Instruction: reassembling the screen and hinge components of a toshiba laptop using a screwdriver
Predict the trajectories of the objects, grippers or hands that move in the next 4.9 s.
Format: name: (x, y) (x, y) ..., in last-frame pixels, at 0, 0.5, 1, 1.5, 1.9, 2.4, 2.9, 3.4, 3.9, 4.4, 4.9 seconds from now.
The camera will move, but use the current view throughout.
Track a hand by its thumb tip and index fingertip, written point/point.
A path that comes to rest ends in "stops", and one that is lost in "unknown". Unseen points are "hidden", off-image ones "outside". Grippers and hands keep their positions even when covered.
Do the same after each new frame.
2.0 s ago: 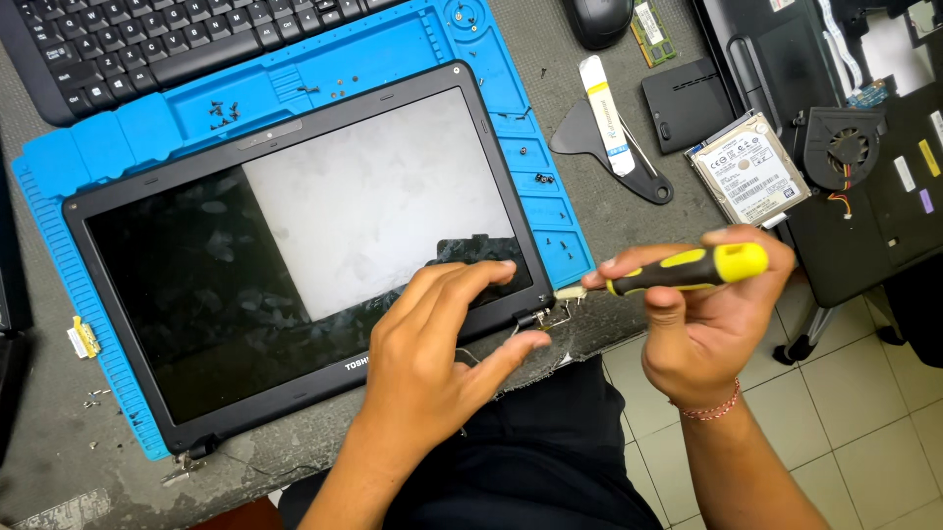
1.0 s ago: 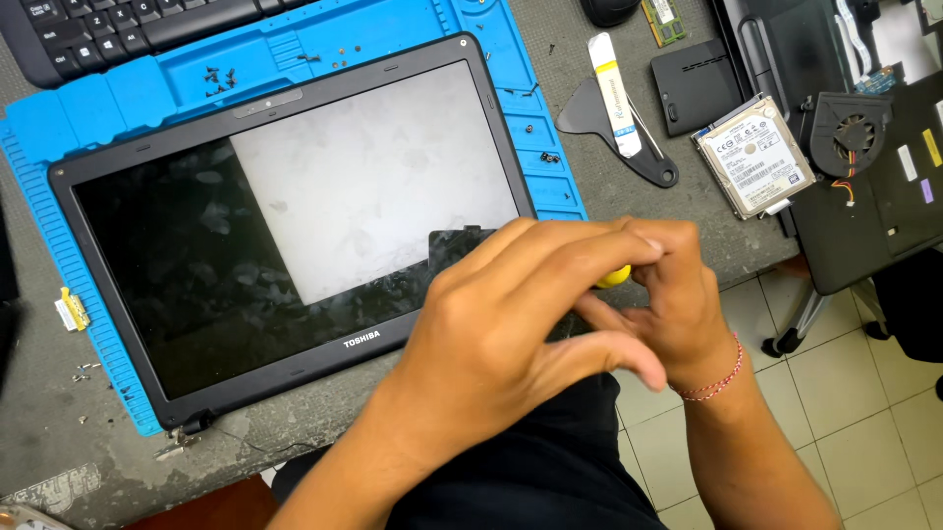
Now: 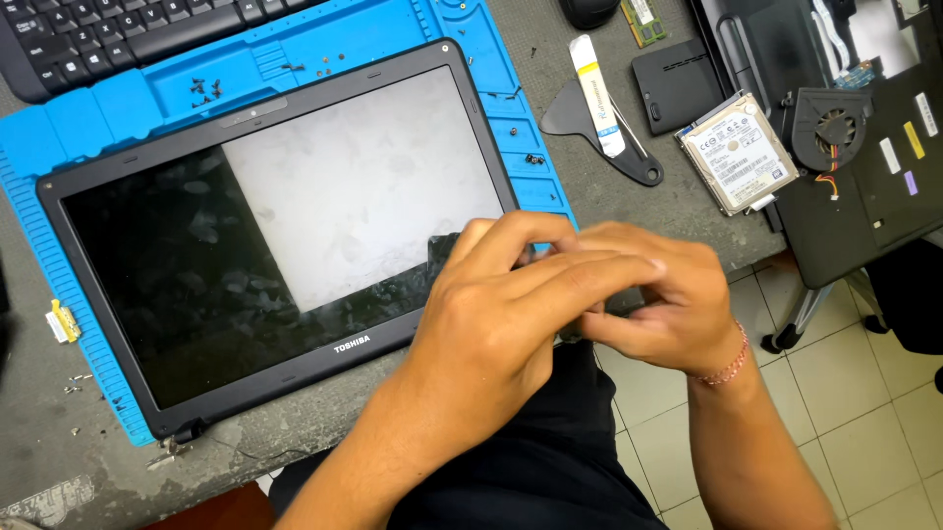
yellow and black screwdriver: (603, 283) (599, 280) (622, 264) (627, 298) (614, 335) (388, 375) (200, 398) (75, 445) (63, 403) (29, 260) outside
left hand: (545, 281)/(649, 265) (566, 278)/(656, 221) (545, 284)/(557, 225) (499, 309)/(485, 305) (436, 339)/(424, 327) (288, 407)/(295, 373) (47, 471)/(63, 438) outside outside outside (38, 343)/(28, 346)
right hand: (571, 289)/(570, 251) (573, 287)/(608, 267) (583, 282)/(590, 249) (609, 316)/(626, 283) (604, 347)/(630, 309) (363, 392)/(413, 343) (180, 405)/(219, 360) (32, 472)/(95, 385) outside/(114, 347) (7, 284)/(23, 216) outside

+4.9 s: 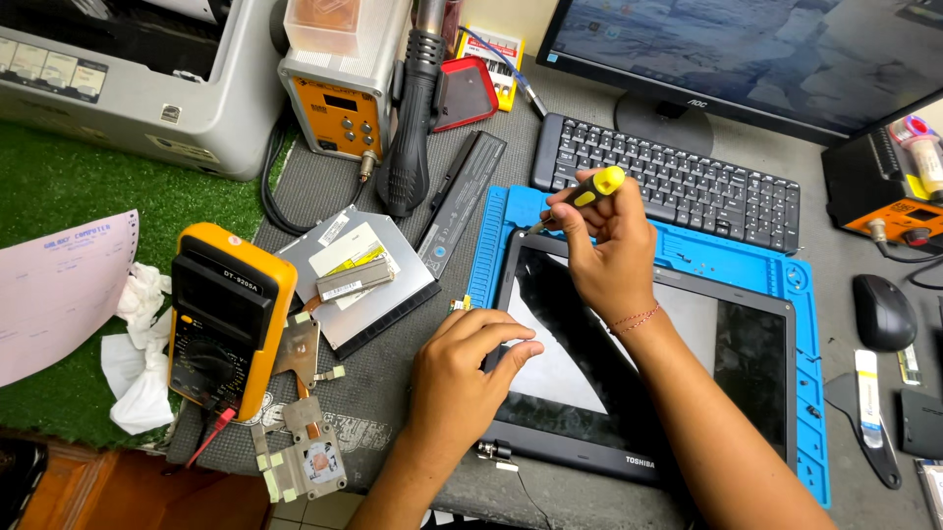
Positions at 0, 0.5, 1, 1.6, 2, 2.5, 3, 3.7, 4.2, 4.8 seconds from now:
yellow and black screwdriver: (582, 196) (561, 200) (562, 192) (562, 181) (563, 174) (554, 179) (628, 197) (805, 411) (764, 405) (748, 402)
left hand: (538, 342)/(529, 339) (475, 326)/(493, 308) (555, 209)/(599, 214) (572, 205)/(581, 204) (598, 179)/(554, 165) (566, 190)/(603, 148) (535, 222)/(555, 199) (697, 451)/(685, 394) (467, 333)/(485, 322) (481, 317)/(477, 324)
right hand: (560, 206)/(579, 183) (524, 224)/(567, 208) (546, 206)/(536, 196) (530, 197)/(534, 173) (538, 212)/(545, 189) (545, 202)/(543, 165) (619, 205)/(636, 165) (797, 433)/(826, 382) (767, 416)/(784, 377) (749, 413)/(771, 375)

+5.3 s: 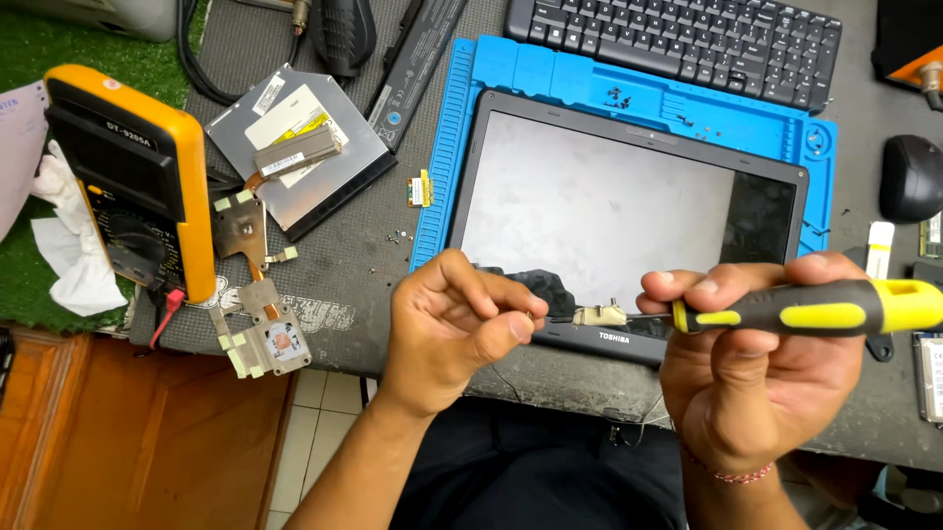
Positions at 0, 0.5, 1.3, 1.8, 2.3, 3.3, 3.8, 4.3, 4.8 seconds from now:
yellow and black screwdriver: (766, 311) (771, 356) (773, 361) (701, 269) (567, 21) (526, 13) (518, 26) (527, 12) (526, 13)
left hand: (526, 320)/(491, 314) (542, 329)/(495, 326) (544, 323)/(506, 316) (539, 313)/(494, 253) (506, 277)/(500, 242) outside (569, 13)/outside outside outside
right hand: (756, 329)/(795, 271) (739, 364)/(807, 323) (720, 352)/(817, 345) (675, 291)/(733, 258) (542, 50)/(567, 10) (498, 68)/(514, 16) (509, 74)/(528, 48) (488, 70)/outside (501, 61)/(510, 36)

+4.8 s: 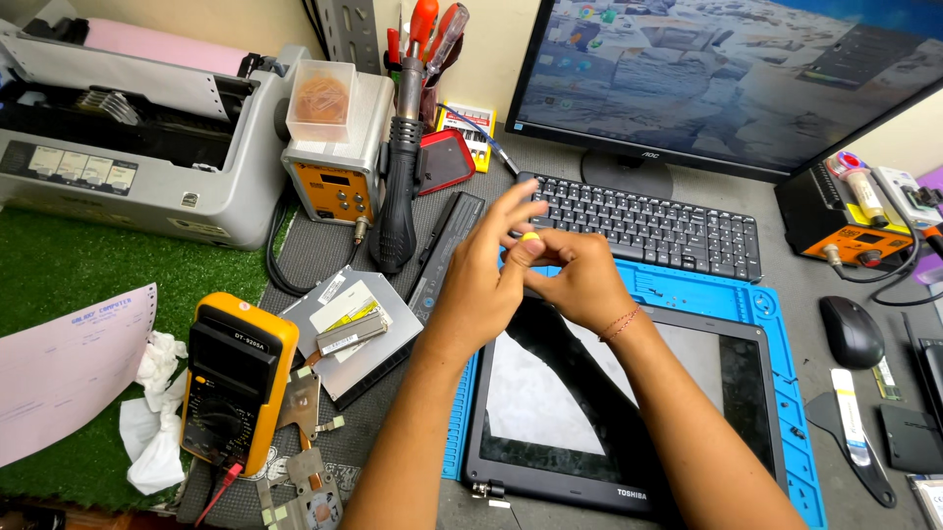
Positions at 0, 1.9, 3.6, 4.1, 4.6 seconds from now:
yellow and black screwdriver: (530, 238) (879, 513) stops
Toshiba laptop screen assembly: (626, 400) (626, 400) (619, 408) (669, 386) (638, 418)
left hand: (539, 237)/(535, 183) (477, 437)/(447, 415) (489, 524)/(496, 508) unknown
right hand: (512, 263)/(518, 248) outside outside/(775, 520) outside/(802, 529) outside

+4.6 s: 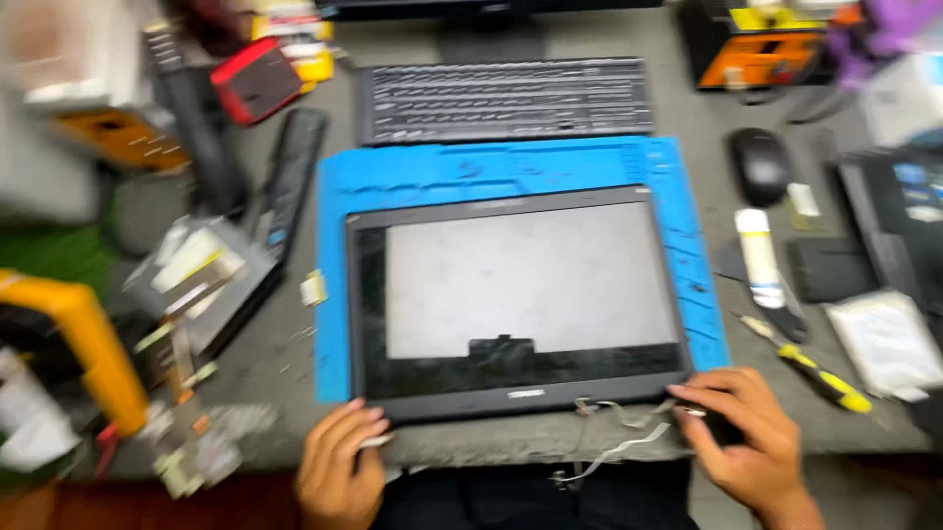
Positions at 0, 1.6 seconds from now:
Toshiba laptop screen assembly: (516, 305) (542, 279)
right hand: (680, 403)/(677, 388) outside

